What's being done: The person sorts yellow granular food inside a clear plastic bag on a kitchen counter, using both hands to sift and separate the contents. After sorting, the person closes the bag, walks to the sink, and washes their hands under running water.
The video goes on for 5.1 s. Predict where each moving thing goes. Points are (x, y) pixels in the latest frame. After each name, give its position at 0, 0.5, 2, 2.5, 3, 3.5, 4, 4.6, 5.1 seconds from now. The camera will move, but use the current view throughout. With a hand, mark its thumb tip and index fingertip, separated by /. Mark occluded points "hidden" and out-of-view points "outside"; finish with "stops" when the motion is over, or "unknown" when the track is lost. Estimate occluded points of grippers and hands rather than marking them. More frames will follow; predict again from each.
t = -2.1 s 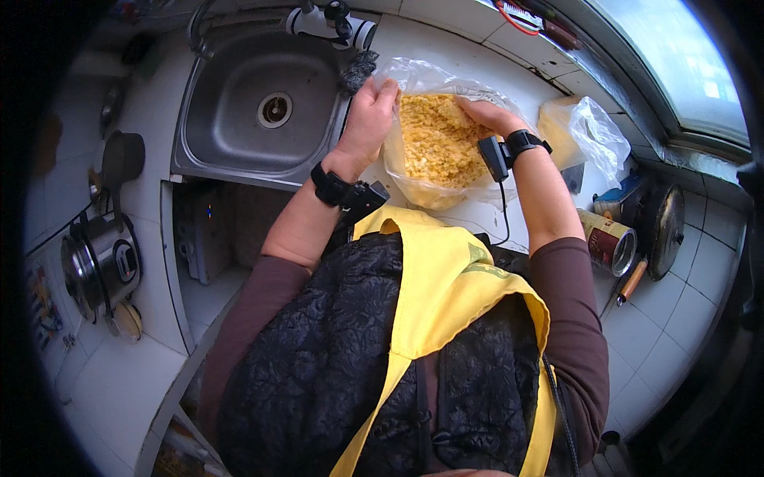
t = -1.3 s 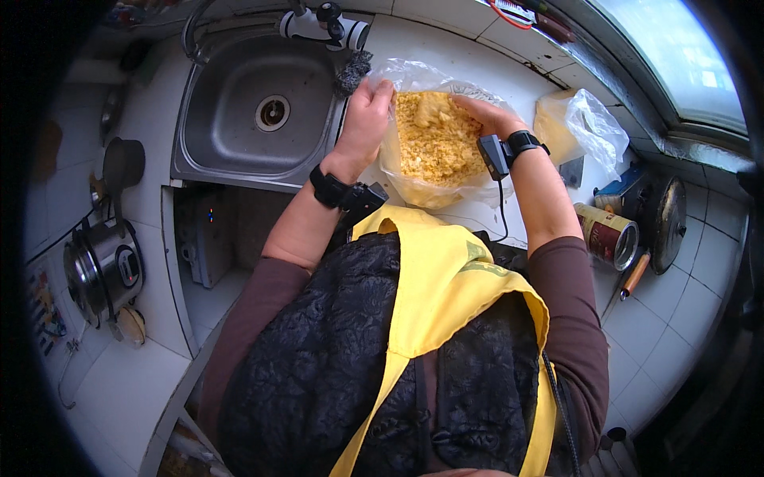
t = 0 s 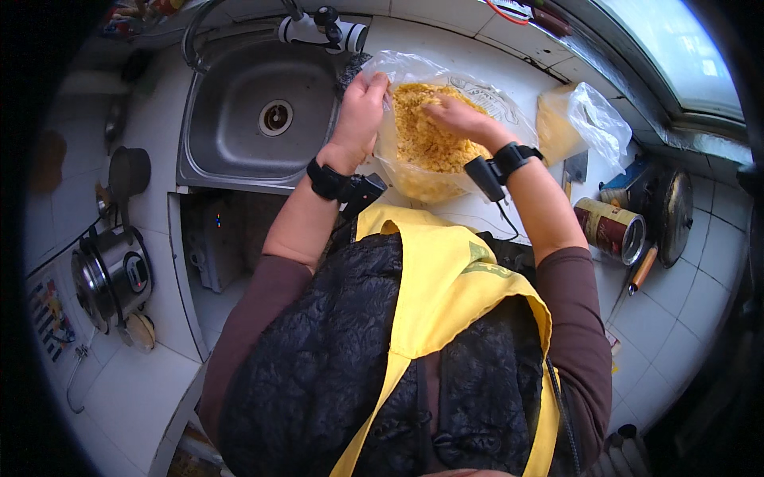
left hand: (384, 74)/(393, 81) (386, 75)/(394, 78) (384, 71)/(392, 73) (384, 73)/(393, 77) (384, 74)/(392, 77) (387, 73)/(395, 77) (381, 71)/(389, 76) (373, 71)/(380, 71) (383, 77)/(392, 79)
right hand: (426, 106)/(429, 104) (463, 99)/(451, 99) (416, 123)/(409, 107) (449, 98)/(448, 97) (455, 104)/(462, 109) (436, 105)/(432, 88) (412, 116)/(422, 104) (444, 164)/(427, 139) (426, 121)/(421, 114)

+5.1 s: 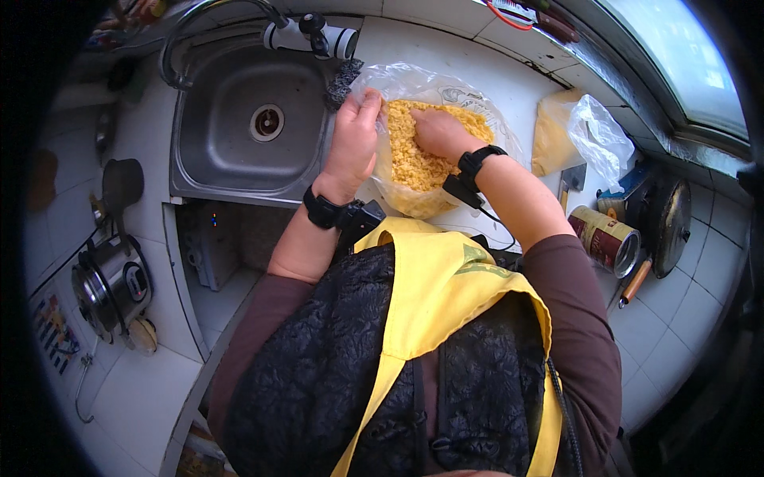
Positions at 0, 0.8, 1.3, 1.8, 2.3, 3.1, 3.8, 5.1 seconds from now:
left hand: (374, 93)/(383, 94) (392, 93)/(398, 94) (383, 83)/(392, 85) (377, 81)/(387, 81) (375, 84)/(383, 83) (397, 92)/(399, 94) (396, 127)/(368, 103) (386, 122)/(390, 116)
right hand: (421, 129)/(416, 121) (448, 100)/(454, 98) (433, 95)/(436, 96) (407, 107)/(414, 118) (437, 155)/(416, 138) (450, 86)/(453, 85) (438, 148)/(454, 120) (457, 86)/(431, 88)

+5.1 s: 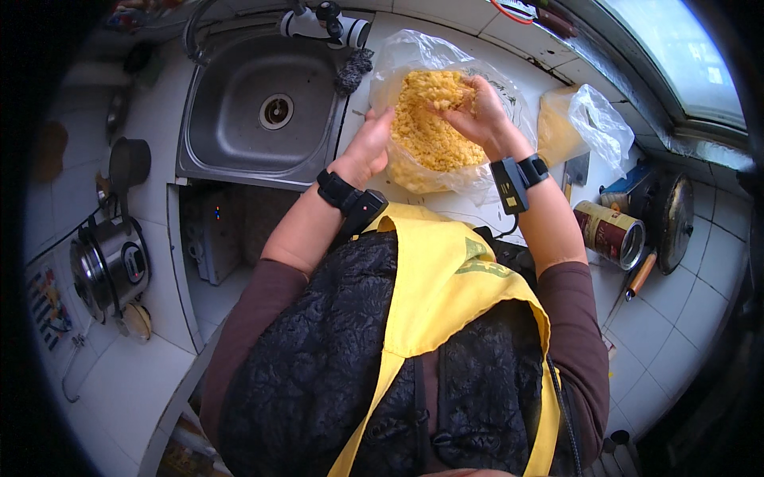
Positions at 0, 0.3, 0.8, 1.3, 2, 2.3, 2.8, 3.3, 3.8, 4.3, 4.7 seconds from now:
right hand: (462, 72)/(437, 75) (412, 108)/(410, 92) (407, 104)/(414, 107) (446, 103)/(442, 87) (435, 114)/(429, 98) (452, 82)/(459, 87) (457, 98)/(452, 94) (449, 97)/(457, 101) (458, 107)/(462, 90) (448, 115)/(454, 99) (435, 129)/(423, 106)

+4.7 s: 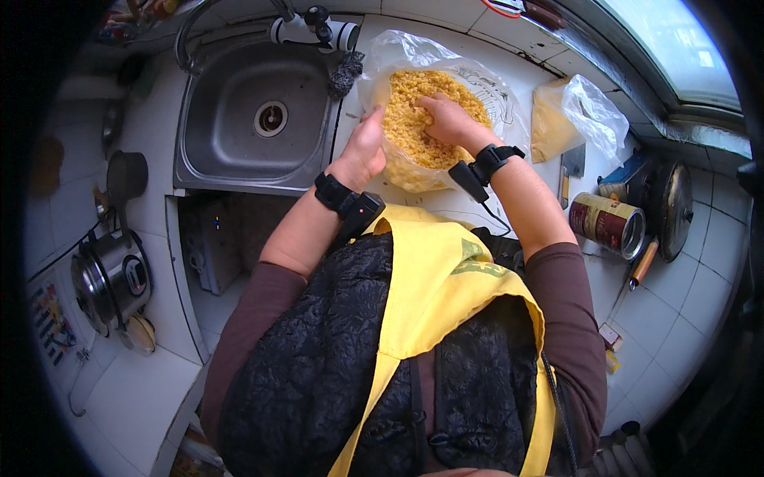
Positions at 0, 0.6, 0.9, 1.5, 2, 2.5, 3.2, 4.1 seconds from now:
right hand: (429, 128)/(416, 106) (441, 88)/(446, 99) (456, 79)/(445, 88) (447, 104)/(441, 97) (448, 96)/(436, 100) (455, 101)/(439, 99) (431, 88)/(439, 83) (450, 122)/(445, 104)

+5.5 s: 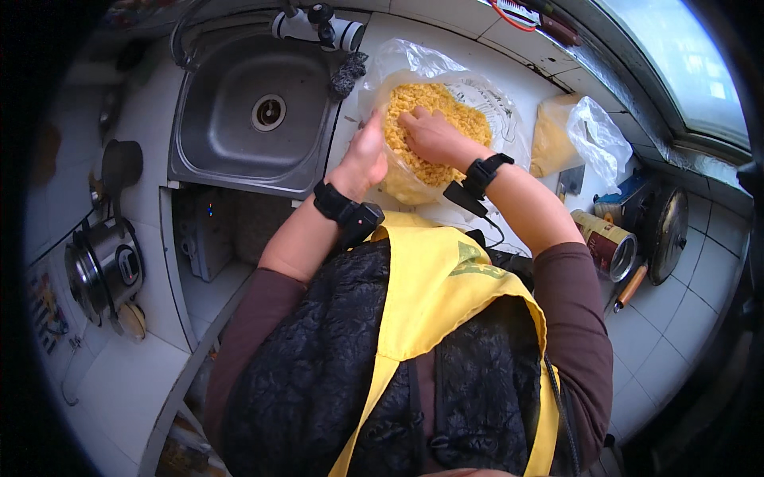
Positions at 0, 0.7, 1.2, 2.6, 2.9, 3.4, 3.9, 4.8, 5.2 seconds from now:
right hand: (409, 136)/(405, 123) (440, 101)/(441, 97) (451, 91)/(438, 100) (424, 126)/(422, 123) (424, 101)/(426, 96) (449, 90)/(455, 89) (447, 121)/(449, 94) (437, 166)/(417, 133) (427, 134)/(414, 111)

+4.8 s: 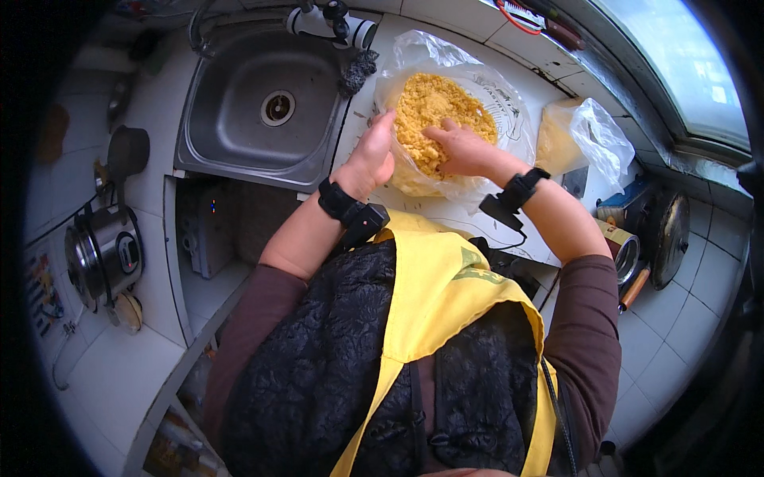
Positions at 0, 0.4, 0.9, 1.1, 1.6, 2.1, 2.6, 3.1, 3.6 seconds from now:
left hand: (392, 108)/(413, 109) (398, 112)/(412, 109) (395, 109)/(414, 109) (395, 110)/(411, 109) (388, 107)/(395, 103) (401, 103)/(394, 96) (394, 99)/(395, 98) (398, 94)/(393, 86) (393, 68)/(404, 70)
right hand: (444, 164)/(425, 131) (434, 133)/(422, 111) (443, 99)/(447, 93) (453, 91)/(453, 88) (466, 116)/(468, 98) (463, 121)/(469, 102) (456, 122)/(457, 117) (431, 107)/(432, 91) (432, 100)/(427, 86)

